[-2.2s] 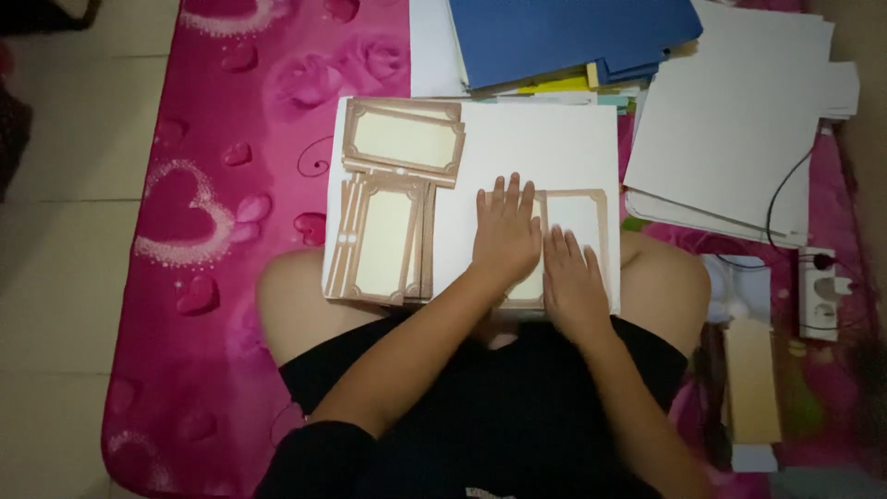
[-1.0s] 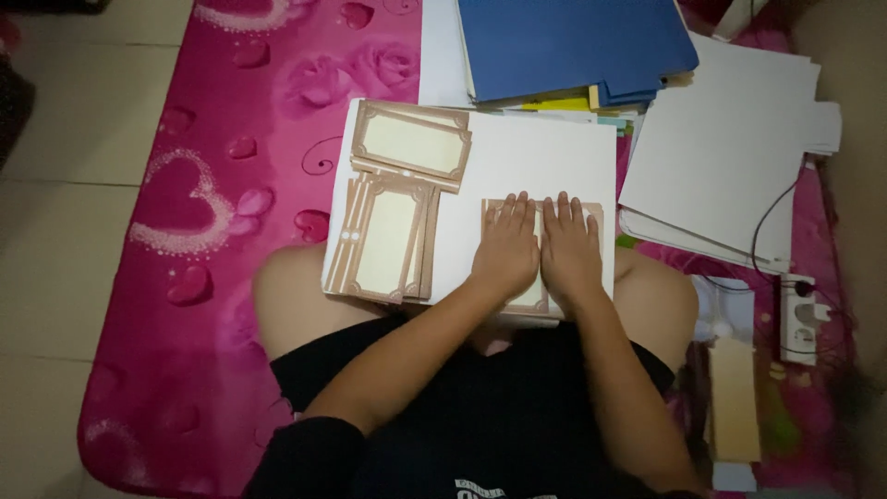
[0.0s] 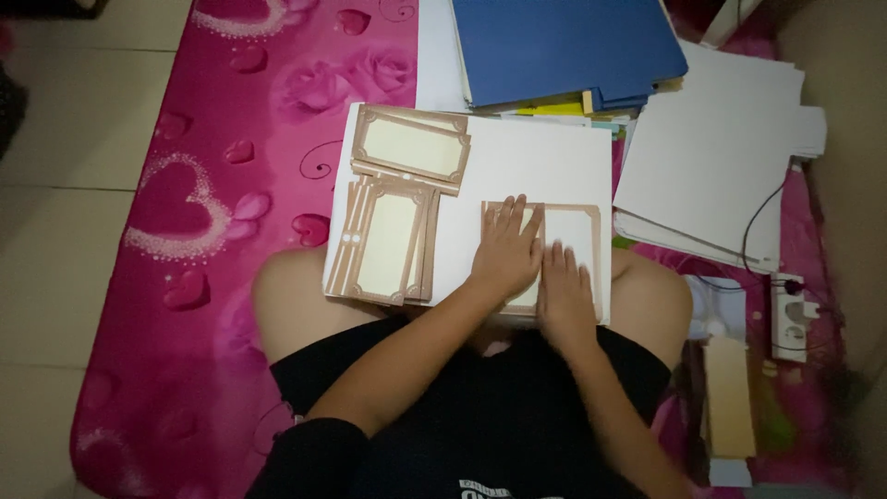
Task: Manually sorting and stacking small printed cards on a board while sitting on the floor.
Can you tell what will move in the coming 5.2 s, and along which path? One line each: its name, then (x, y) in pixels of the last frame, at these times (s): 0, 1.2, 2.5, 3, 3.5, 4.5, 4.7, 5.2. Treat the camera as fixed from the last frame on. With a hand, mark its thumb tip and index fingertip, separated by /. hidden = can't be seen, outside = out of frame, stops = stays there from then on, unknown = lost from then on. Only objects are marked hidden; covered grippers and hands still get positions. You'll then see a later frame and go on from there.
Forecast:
right hand: (545, 280)/(547, 248) (545, 243)/(549, 209) (548, 270)/(550, 236) (549, 287)/(549, 253) (544, 247)/(544, 212) (548, 291)/(548, 256) (544, 253)/(543, 221) (545, 290)/(545, 255)

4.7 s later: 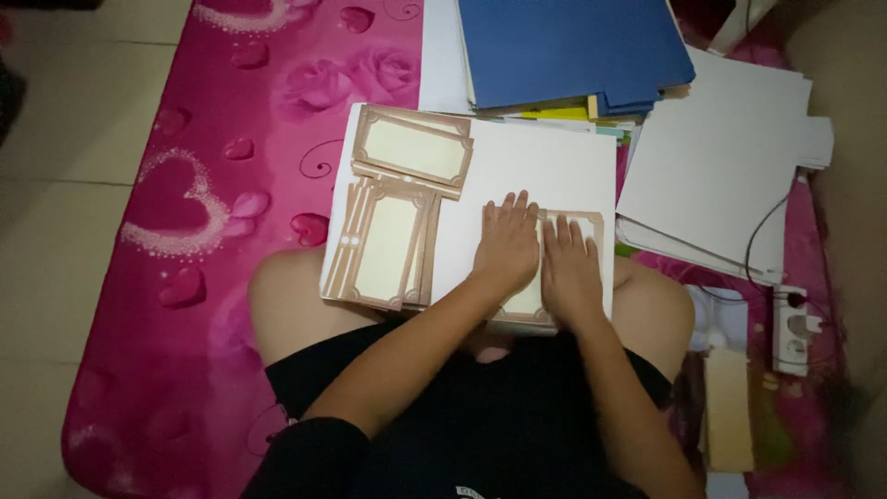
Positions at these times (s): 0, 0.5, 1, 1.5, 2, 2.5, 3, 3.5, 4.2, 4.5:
folded cream card with brown border: (514, 265) (512, 264) (522, 273) (525, 273) (499, 278) (405, 257) (398, 255) stops
stack of unfolded white cards with brown borders: (547, 268) (547, 268) (547, 268) (547, 268) (547, 268) (547, 268) (564, 275) (572, 268) (571, 289) (557, 267)
left hand: (529, 235)/(533, 207) (535, 237)/(543, 208) (530, 245)/(533, 209) (546, 310)/(558, 279) (503, 328)/(520, 308) (432, 335)/(441, 292) (537, 285)/(521, 240) (513, 260)/(499, 233) (509, 283)/(508, 270) (511, 278)/(495, 255)
right hand: (546, 255)/(546, 223) (546, 293)/(547, 257) (554, 293)/(543, 260) (572, 257)/(570, 223) (578, 261)/(574, 231) (578, 261)/(570, 256) (607, 279)/(617, 273) (617, 290)/(620, 284) (591, 308)/(596, 287) (581, 298)/(595, 277)

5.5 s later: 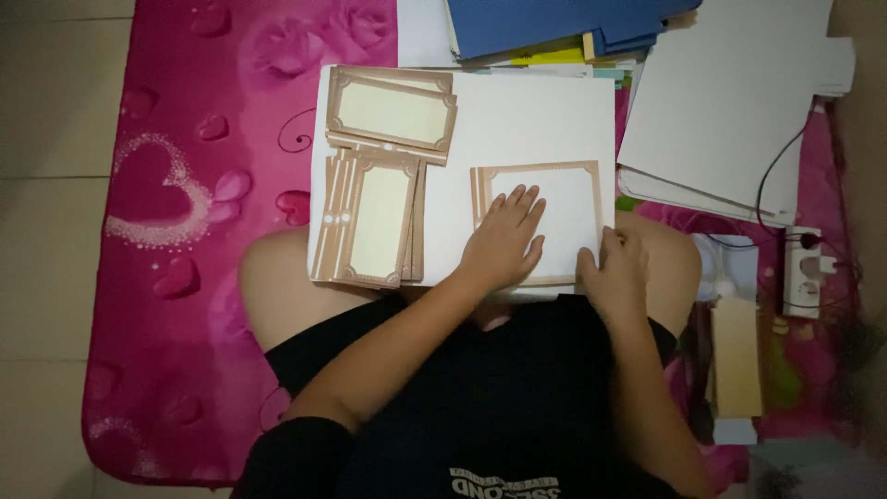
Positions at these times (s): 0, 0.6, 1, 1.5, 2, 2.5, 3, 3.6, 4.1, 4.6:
folded cream card with brown border: (539, 225) (543, 224) (540, 223) (529, 221) (508, 222) stops
left hand: (542, 237)/(545, 200) (554, 235)/(540, 201) (555, 241)/(539, 208) (527, 221)/(523, 180) (524, 225)/(538, 191) (526, 207)/(532, 166) stops
right hand: (582, 247)/(606, 229) (559, 267)/(555, 230) (621, 247)/(608, 230) (541, 256)/(546, 214) (542, 239)/(537, 201) (548, 255)/(539, 217) (550, 254)/(545, 210) (542, 216)/(543, 177) (547, 212)/(549, 175) (548, 265)/(541, 225)

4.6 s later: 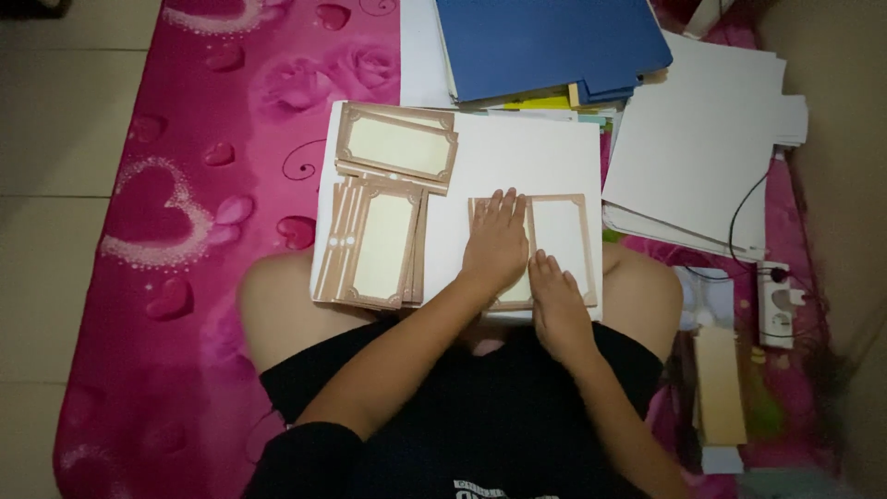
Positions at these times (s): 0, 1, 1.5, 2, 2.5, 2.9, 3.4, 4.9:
right hand: (539, 295)/(532, 257) (537, 245)/(538, 211) (545, 288)/(540, 249) (535, 246)/(530, 210) (541, 253)/(535, 219) (544, 279)/(538, 240) (531, 230)/(533, 194) (527, 233)/(524, 198)

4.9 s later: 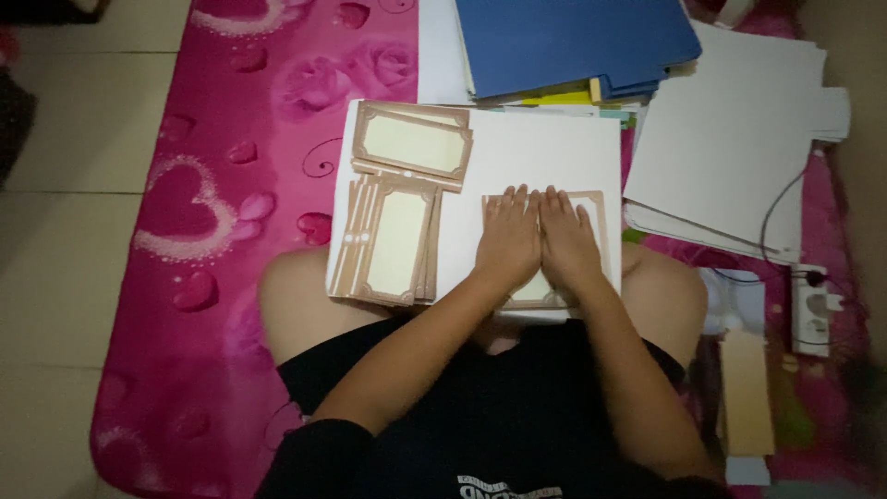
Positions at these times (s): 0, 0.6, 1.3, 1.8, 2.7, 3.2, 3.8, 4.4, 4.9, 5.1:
right hand: (543, 228)/(541, 193) (549, 244)/(549, 207) (546, 247)/(550, 214) (559, 284)/(553, 243) (550, 253)/(551, 217) (556, 294)/(554, 257) (554, 276)/(551, 241) (549, 261)/(543, 226) (548, 228)/(535, 198) (552, 254)/(537, 220)

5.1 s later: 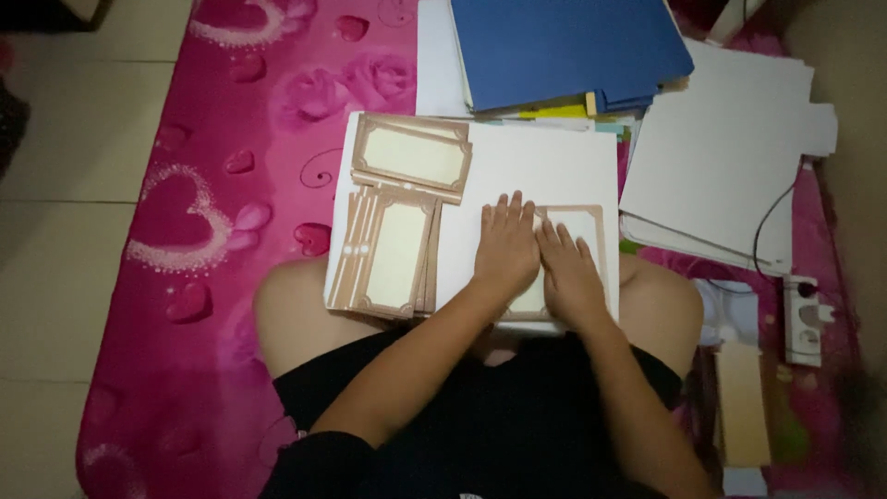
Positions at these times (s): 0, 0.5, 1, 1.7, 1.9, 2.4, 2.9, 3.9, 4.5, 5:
folded cream card with brown border: (516, 263) (515, 262) (517, 262) (515, 262) (514, 261) (515, 262) (517, 263) (514, 264) (514, 262) (479, 267)
left hand: (528, 235)/(529, 205) (526, 234)/(530, 203) (526, 235)/(530, 203) (531, 233)/(527, 202) (532, 232)/(527, 203) (530, 232)/(527, 204) (529, 231)/(526, 204) (526, 234)/(525, 204) (542, 292)/(555, 265) (502, 306)/(521, 283)
right hand: (552, 263)/(537, 229) (552, 244)/(547, 206) (558, 293)/(551, 255) (553, 295)/(550, 255) (550, 246)/(548, 210) (553, 295)/(550, 258) (552, 271)/(551, 238) (549, 281)/(545, 246) (564, 263)/(558, 232) (576, 262)/(572, 235)

